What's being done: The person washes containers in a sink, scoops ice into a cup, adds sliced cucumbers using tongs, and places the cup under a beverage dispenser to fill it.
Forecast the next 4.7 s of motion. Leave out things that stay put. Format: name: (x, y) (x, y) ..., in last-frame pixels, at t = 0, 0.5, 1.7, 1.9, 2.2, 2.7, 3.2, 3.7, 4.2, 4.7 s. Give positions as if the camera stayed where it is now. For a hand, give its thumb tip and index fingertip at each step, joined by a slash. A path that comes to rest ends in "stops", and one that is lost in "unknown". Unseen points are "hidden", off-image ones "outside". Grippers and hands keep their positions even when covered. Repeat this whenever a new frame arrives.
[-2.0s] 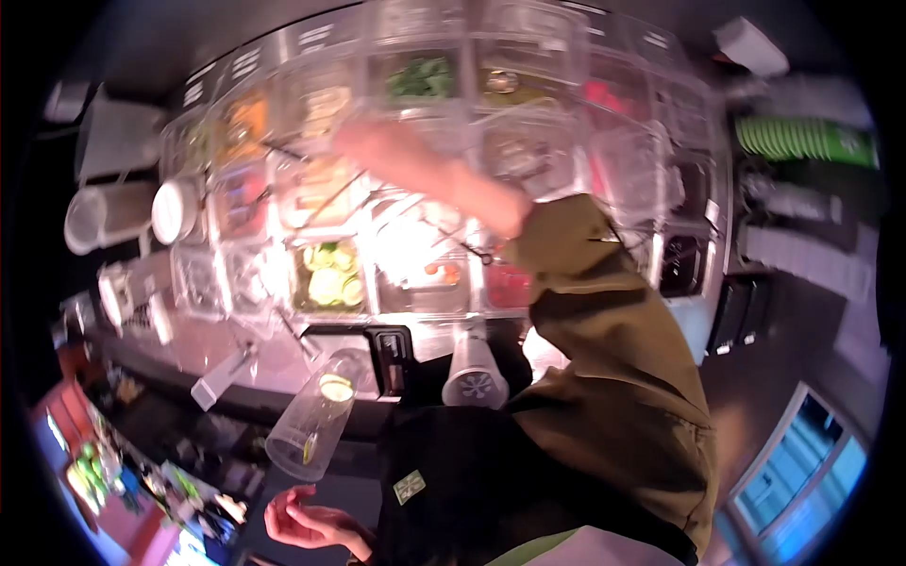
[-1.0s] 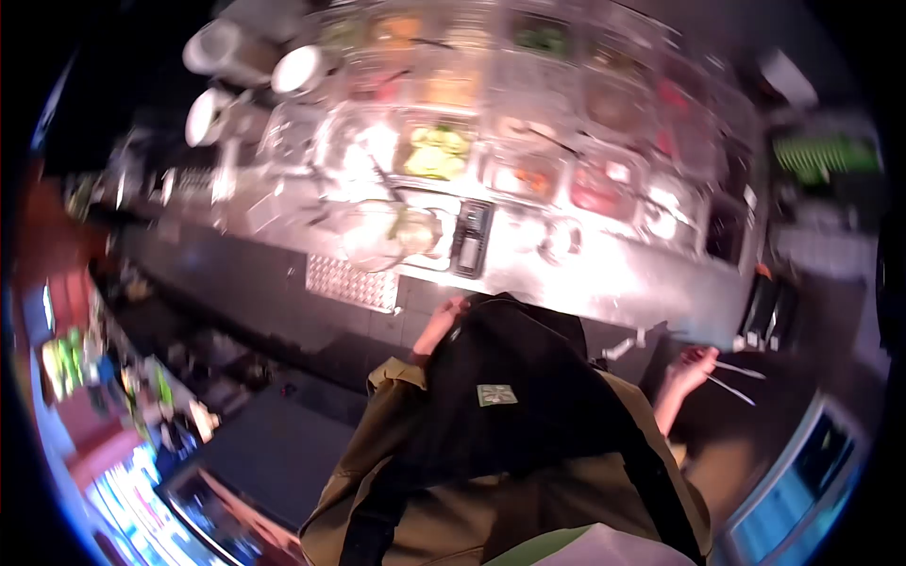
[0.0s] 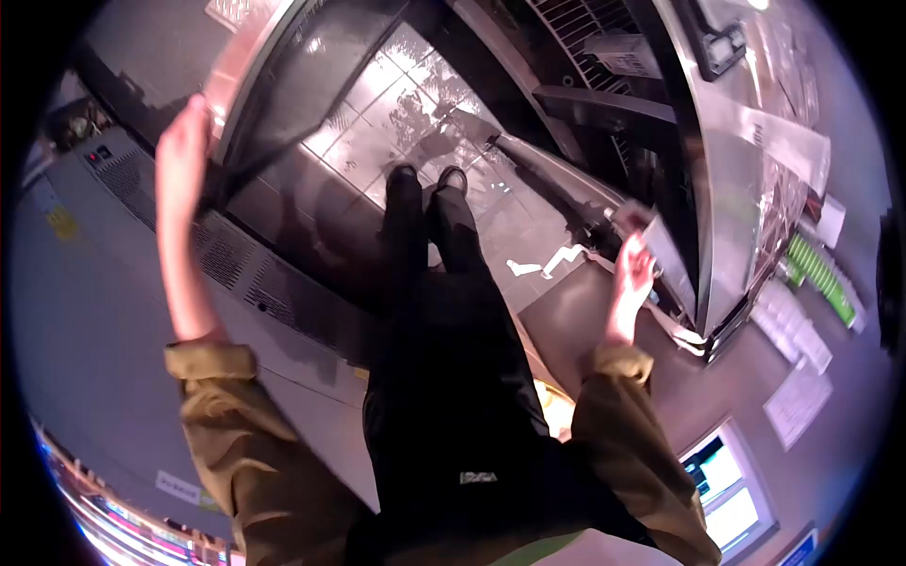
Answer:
metal tongs: (674, 325) hidden (714, 321) (830, 354) hidden hidden hidden hidden hidden hidden

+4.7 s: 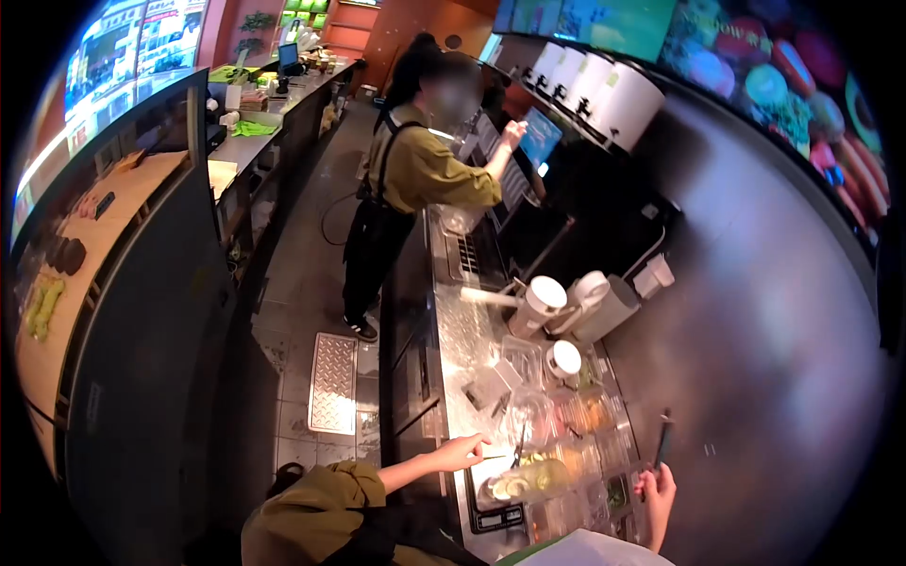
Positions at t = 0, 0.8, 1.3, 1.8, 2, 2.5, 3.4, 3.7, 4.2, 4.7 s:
metal tongs: (661, 446) (539, 489) outside (613, 508) (603, 485) (606, 475) (627, 483) (641, 476) (652, 479) (635, 510)
empty clear plastic food container: hidden hidden hidden (594, 499) (594, 499) (594, 499) (602, 499) (615, 491) (630, 476) (629, 488)
clear plastic container lid: (592, 501) (592, 501) (592, 501) (592, 501) (593, 497) (567, 486) (542, 471) stops
left hand: (480, 461)/(489, 444) (285, 351)/(289, 342) (468, 478)/(480, 452) (470, 500)/(465, 491) (464, 498)/(460, 491) (474, 505)/(471, 497) (477, 506)/(476, 499) (478, 509)/(475, 502) (477, 510)/(473, 504) (470, 512)/(467, 506)
right hand: (647, 474)/(649, 465) (524, 513)/(510, 486) outside (594, 520)/(598, 517) (598, 500)/(604, 502) (601, 494)/(605, 491) (613, 497)/(616, 493) (623, 488)/(626, 486) (643, 475)/(646, 474) (643, 496)/(642, 497)

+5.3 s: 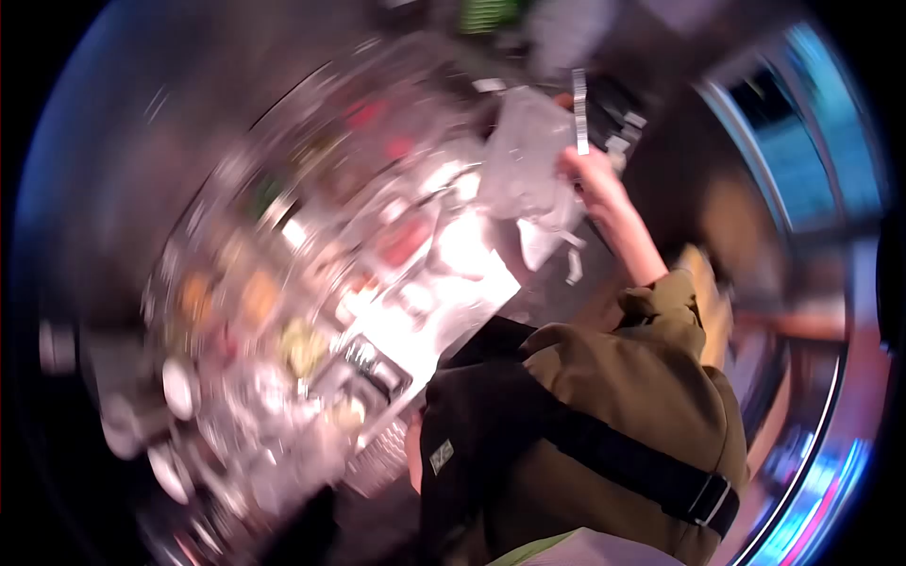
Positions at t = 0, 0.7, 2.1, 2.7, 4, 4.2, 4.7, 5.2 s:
metal tongs: (580, 116) (792, 202) hidden (484, 190) (307, 324) (246, 320) (240, 306) (293, 351)
empty clear plastic food container: (528, 156) (766, 178) hidden hidden hidden hidden hidden hidden
clear plastic container lid: (293, 338) (293, 338) (293, 338) (293, 338) (290, 341) (249, 320) (242, 308) (253, 303)
left hand: (427, 412)/(422, 407) (765, 162)/(763, 150) (537, 309)/(525, 312) (397, 423)/(362, 471) (351, 443)/(307, 440) (350, 441)/(308, 439) (344, 440)/(299, 442) (310, 475)/(289, 500)
right hand: (562, 154)/(561, 162) (777, 190)/(776, 194) (742, 130)/(740, 131) (516, 225)/(501, 214) (272, 306)/(265, 305) (257, 311)/(248, 305) (252, 290)/(244, 283) (303, 338)/(287, 326)

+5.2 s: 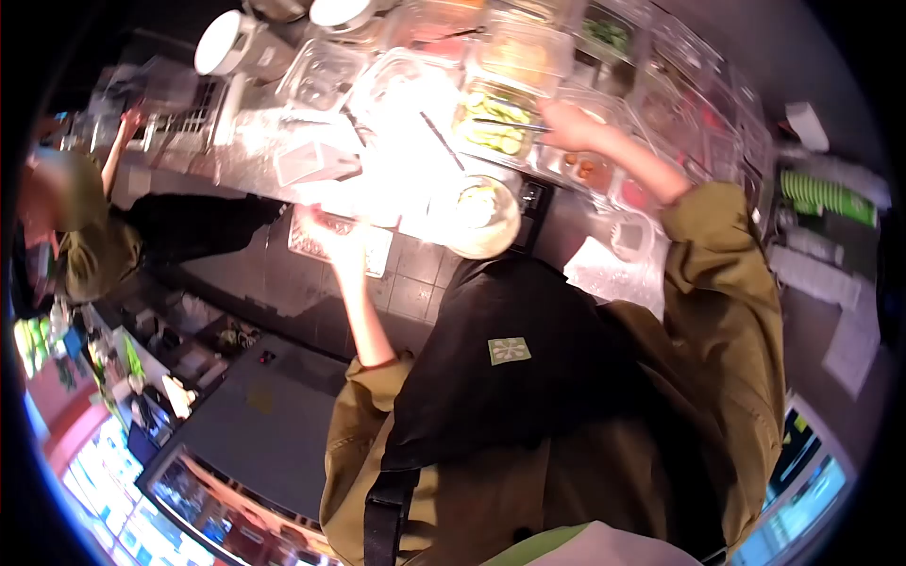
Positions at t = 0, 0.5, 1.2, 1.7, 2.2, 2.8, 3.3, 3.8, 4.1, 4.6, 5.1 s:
metal tongs: (510, 125) (527, 149) (527, 149) (527, 149) (527, 149) hidden hidden hidden hidden hidden hidden
frosted plastic cup with printed logo: (624, 233) (624, 233) (628, 290) (669, 321) (672, 325) (513, 345) (237, 338) (181, 259) (144, 270) (154, 315) (245, 163)
left hand: (385, 211)/(315, 199) (352, 191)/(291, 212) (641, 369)/(626, 327) (679, 403)/(671, 349) (679, 389)/(671, 336) (496, 432)/(481, 384) (263, 385)/(252, 378) (217, 306)/(216, 296) (236, 326)/(241, 330) (216, 314)/(220, 318) (219, 332)/(223, 338)
right hand: (541, 134)/(540, 110) (584, 277)/(588, 272) (639, 392)/(691, 363) (669, 423)/(719, 392) (672, 416)/(720, 376) (527, 412)/(535, 363) (247, 388)/(218, 346) (180, 301)/(170, 259) (148, 302)/(137, 263) (159, 328)/(158, 308) (248, 177)/(263, 157)

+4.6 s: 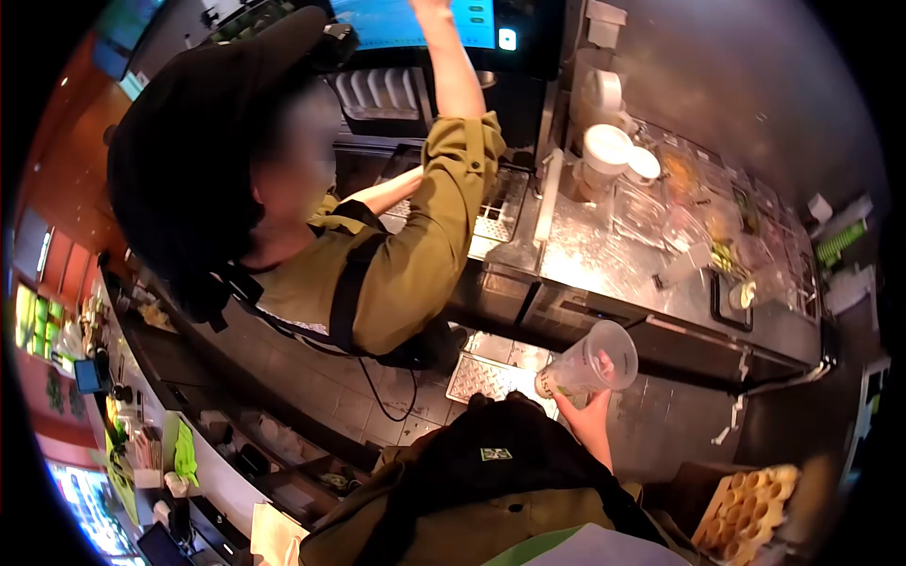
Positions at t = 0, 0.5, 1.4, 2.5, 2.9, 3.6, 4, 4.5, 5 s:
frosted plastic cup with printed logo: (590, 362) (628, 253) stops
tall clear shaker cup: hidden hidden hidden (204, 139) (212, 138) (188, 197) (223, 161) (287, 204) (445, 140)
left hand: (439, 438)/(437, 445) (437, 462)/(436, 470) (325, 466)/(328, 475) (207, 139)/(197, 135) (214, 132)/(205, 130) (184, 172)/(193, 176) (223, 157)/(234, 151) (261, 216)/(296, 183) (451, 129)/(460, 129)
right hand: (558, 394)/(603, 352) (611, 269)/(637, 254) (411, 446)/(413, 445) (264, 331)/(266, 334) (223, 306)/(226, 311) (183, 212)/(195, 197) (203, 171)/(216, 162) (282, 209)/(288, 226) (421, 178)/(442, 166)

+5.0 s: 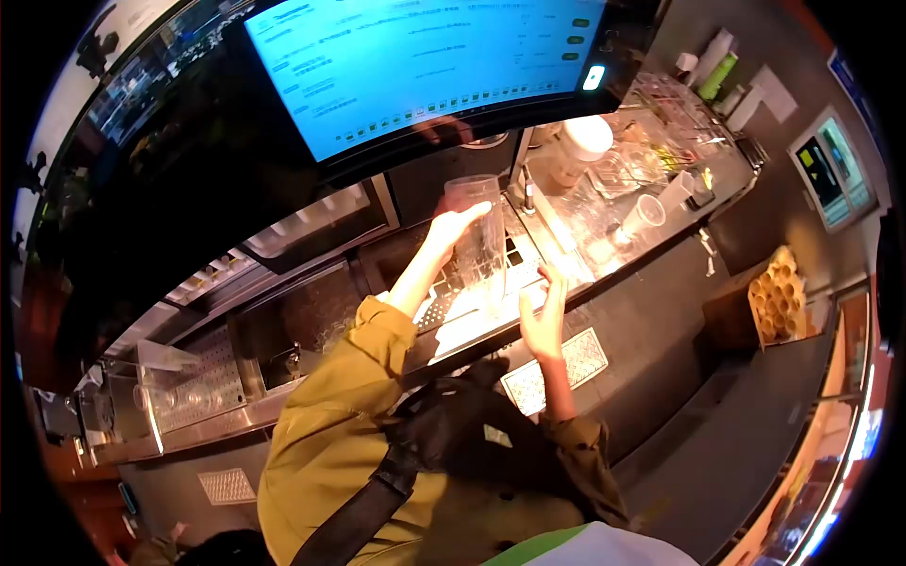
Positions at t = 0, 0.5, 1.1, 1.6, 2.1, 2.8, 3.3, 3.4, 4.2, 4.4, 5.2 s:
frosted plastic cup with printed logo: (638, 221) (638, 221) (638, 221) (638, 221) (641, 217) (626, 234) (626, 233) (625, 232) (626, 227) stops
tall clear shaker cup: (476, 226) (491, 197) (478, 174) (488, 166) (491, 167) (483, 172) (478, 172) (479, 173) (472, 184) (474, 188) (478, 189)
left hand: (484, 211)/(477, 201) (494, 162)/(477, 142) (493, 148)/(467, 136) (496, 145)/(452, 125) (498, 145)/(476, 149) (497, 144)/(478, 143) (491, 149)/(471, 142) (492, 151)/(464, 141) (493, 191)/(449, 172) (494, 195)/(450, 173) (498, 198)/(455, 174)
right hand: (526, 296)/(544, 268) (561, 214)/(561, 191) (585, 93)/(582, 54) (604, 284)/(600, 282) (625, 233)/(638, 222) (605, 245)/(625, 232) (605, 245)/(626, 232) (605, 243)/(626, 231) (606, 240)/(623, 227) (605, 239)/(622, 226) (607, 231)/(625, 220)

